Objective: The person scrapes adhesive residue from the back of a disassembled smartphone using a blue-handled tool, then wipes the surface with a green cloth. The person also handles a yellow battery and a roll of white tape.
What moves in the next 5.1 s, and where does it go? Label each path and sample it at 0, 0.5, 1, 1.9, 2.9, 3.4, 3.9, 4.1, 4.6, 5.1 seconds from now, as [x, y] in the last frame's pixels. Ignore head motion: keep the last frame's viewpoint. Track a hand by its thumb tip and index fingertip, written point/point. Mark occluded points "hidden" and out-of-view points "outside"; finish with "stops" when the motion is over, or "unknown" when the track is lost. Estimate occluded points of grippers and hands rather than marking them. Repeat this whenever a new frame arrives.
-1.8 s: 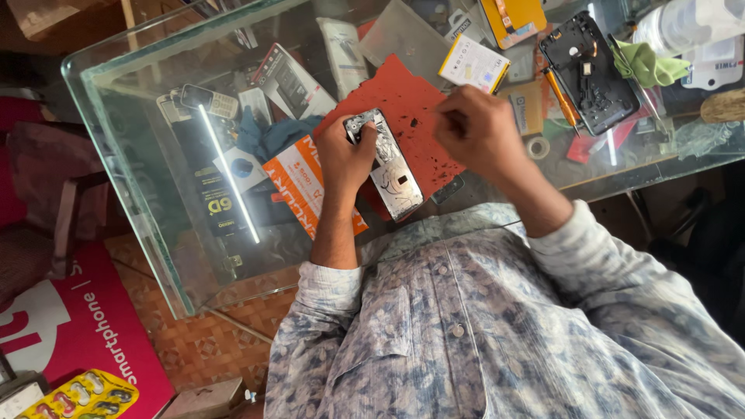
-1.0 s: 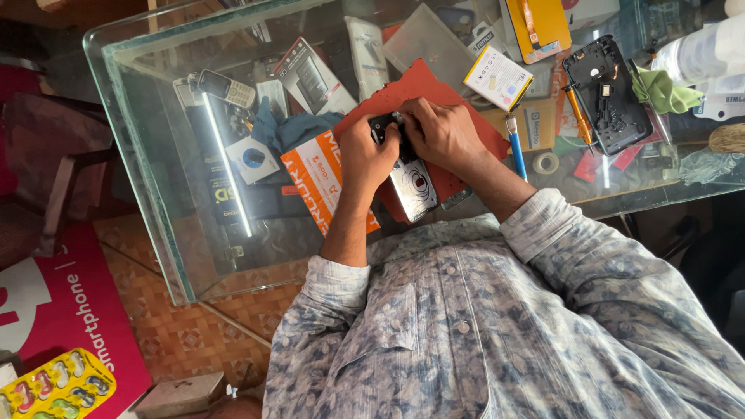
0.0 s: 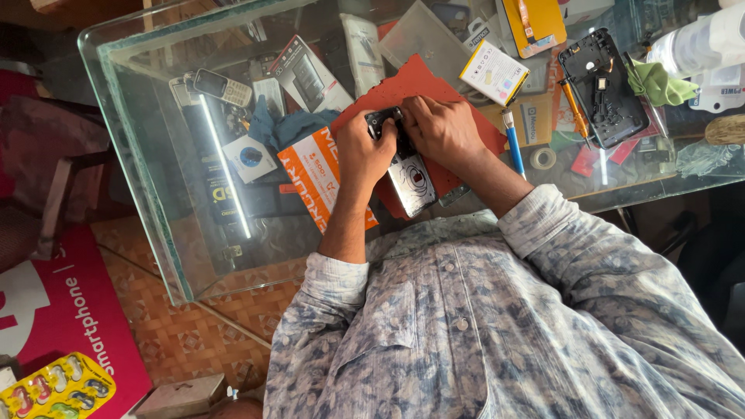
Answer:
blue-handled scraper tool: [514, 148] [514, 148] [514, 148] [514, 148] [514, 148] [514, 148] [514, 148] [514, 148] [514, 148] [457, 140]
right hand: [406, 114]/[408, 108] [423, 163]/[433, 163] [441, 199]/[445, 196] [417, 138]/[420, 134] [406, 119]/[406, 113] [409, 121]/[411, 113] [436, 178]/[441, 178] [455, 206]/[457, 203] [531, 155]/[537, 139] [457, 149]/[453, 127]

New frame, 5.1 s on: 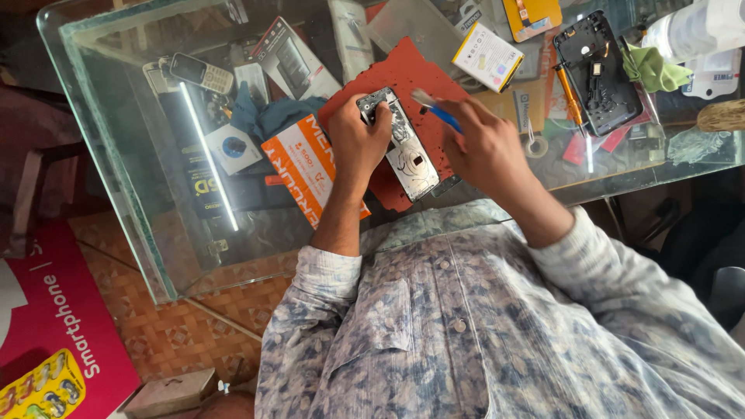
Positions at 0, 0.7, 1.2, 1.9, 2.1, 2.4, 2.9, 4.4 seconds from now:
blue-handled scraper tool: [449, 120] [423, 111] [426, 110] [459, 170] [450, 158] [448, 166] [510, 167] [506, 158]
right hand: [449, 130]/[446, 107] [417, 116]/[407, 92] [428, 123]/[412, 91] [462, 180]/[444, 155] [456, 174]/[438, 142] [454, 178]/[439, 143] [507, 183]/[498, 153] [525, 131]/[529, 125]

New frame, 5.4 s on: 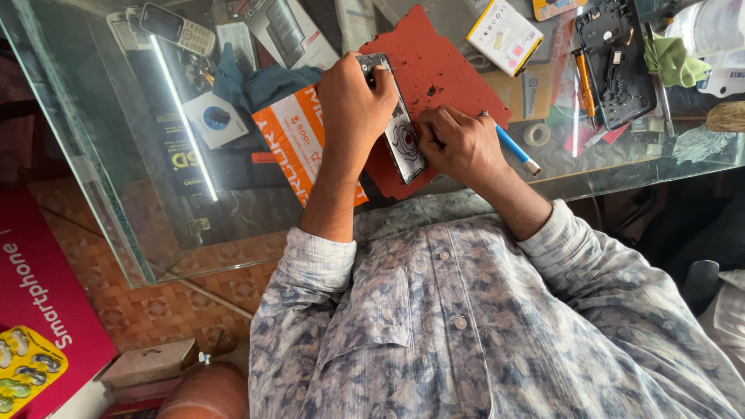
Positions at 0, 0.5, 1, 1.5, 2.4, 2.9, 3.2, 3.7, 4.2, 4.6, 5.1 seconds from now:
blue-handled scraper tool: [512, 145] [512, 145] [512, 145] [512, 145] [512, 145] [512, 145] [512, 145] [512, 145] [512, 145] [475, 120] [467, 130]
right hand: [426, 129]/[428, 124] [425, 134]/[428, 130] [423, 136]/[428, 131] [427, 135]/[433, 129] [425, 137]/[432, 131] [426, 133]/[431, 128] [425, 132]/[432, 132] [450, 165]/[448, 163] [544, 137]/[548, 117] [471, 127]/[472, 98] [476, 134]/[459, 119]

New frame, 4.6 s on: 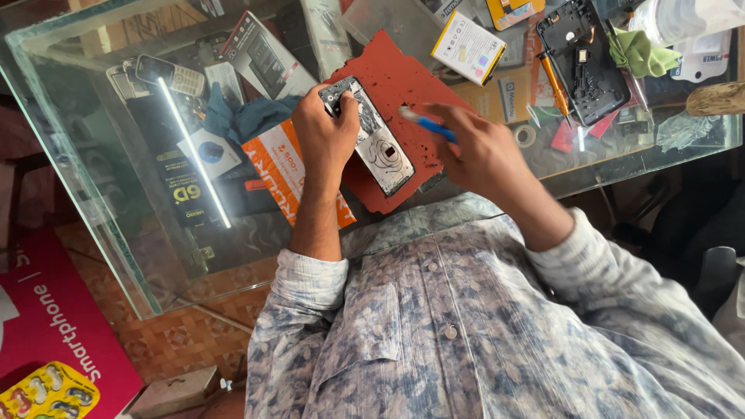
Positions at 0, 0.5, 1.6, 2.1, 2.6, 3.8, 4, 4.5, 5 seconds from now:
disassembled silver smartphone frame: [369, 136] [367, 137] [373, 144] [371, 142] [368, 139] [366, 117] [365, 116] [363, 116] [367, 124]
blue-handled scraper tool: [440, 130] [433, 141] [388, 107] [424, 152] [456, 203] [440, 191] [441, 183] stops
left hand: [346, 92]/[344, 100] [345, 93]/[342, 100] [354, 100]/[352, 96] [350, 99]/[347, 104] [348, 94]/[344, 101] [341, 84]/[339, 84] stops
right hand: [437, 137]/[432, 111] [442, 144]/[423, 132] [388, 116]/[374, 99] [421, 157]/[399, 135] [458, 202]/[431, 184] [435, 196]/[426, 181] [440, 187]/[427, 161] [443, 187]/[430, 162] [437, 184]/[431, 176]

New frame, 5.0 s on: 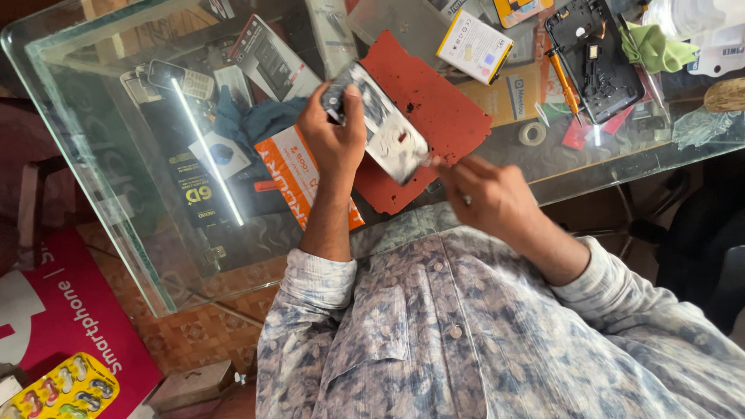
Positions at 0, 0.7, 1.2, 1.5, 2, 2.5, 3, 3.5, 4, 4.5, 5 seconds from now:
disassembled silver smartphone frame: [377, 123] [395, 146] [396, 146] [396, 143] stops
blue-handled scraper tool: [455, 183] [425, 113] [446, 148] [441, 140] [451, 168] [446, 153] [432, 123] [430, 136] [429, 124] [431, 131] [449, 163]
left hand: [351, 88]/[348, 84] [384, 101]/[379, 100] [382, 98]/[375, 103] [382, 99]/[376, 102] [380, 94]/[376, 97] stops
right hand: [448, 183]/[442, 175] [417, 115]/[406, 96] [436, 152]/[423, 129] [443, 152]/[420, 127] [452, 181]/[431, 150] [442, 155]/[428, 132] [430, 137]/[407, 96] [430, 151]/[417, 109] [428, 135]/[409, 94] [435, 145]/[415, 106] [453, 178]/[426, 136]

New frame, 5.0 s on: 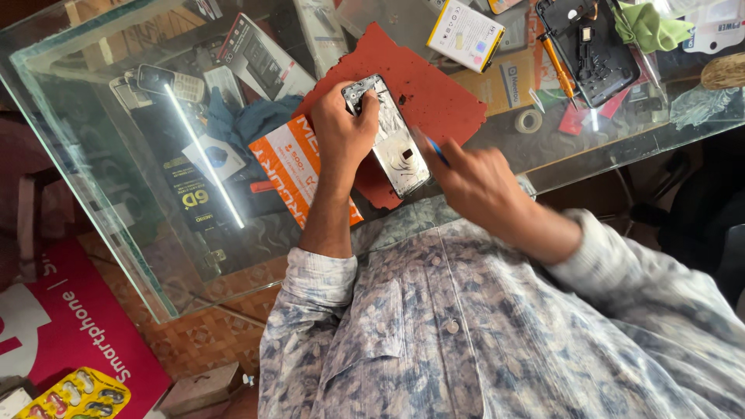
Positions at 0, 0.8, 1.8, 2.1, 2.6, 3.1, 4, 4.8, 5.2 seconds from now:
disassembled silver smartphone frame: [387, 135] [382, 120] [385, 121] [386, 121] [393, 121] [394, 122] [392, 123] [391, 129] [381, 142]
blue-handled scraper tool: [443, 157] [460, 179] [462, 181] [461, 183] [460, 182] [463, 161] [471, 155] [464, 174] [458, 172]
left hand: [369, 90]/[366, 97] [361, 81]/[357, 85] [363, 92]/[357, 92] [362, 93]/[355, 88] [373, 97]/[364, 93] [375, 102]/[367, 97] [371, 101]/[365, 100] [369, 108]/[362, 102] [351, 127]/[352, 139]
right hand: [448, 172]/[418, 130] [456, 187]/[443, 160] [460, 192]/[446, 160] [460, 193]/[446, 163] [459, 191]/[444, 165] [460, 179]/[447, 151] [471, 165]/[454, 141] [460, 178]/[447, 153] [456, 175]/[445, 149]

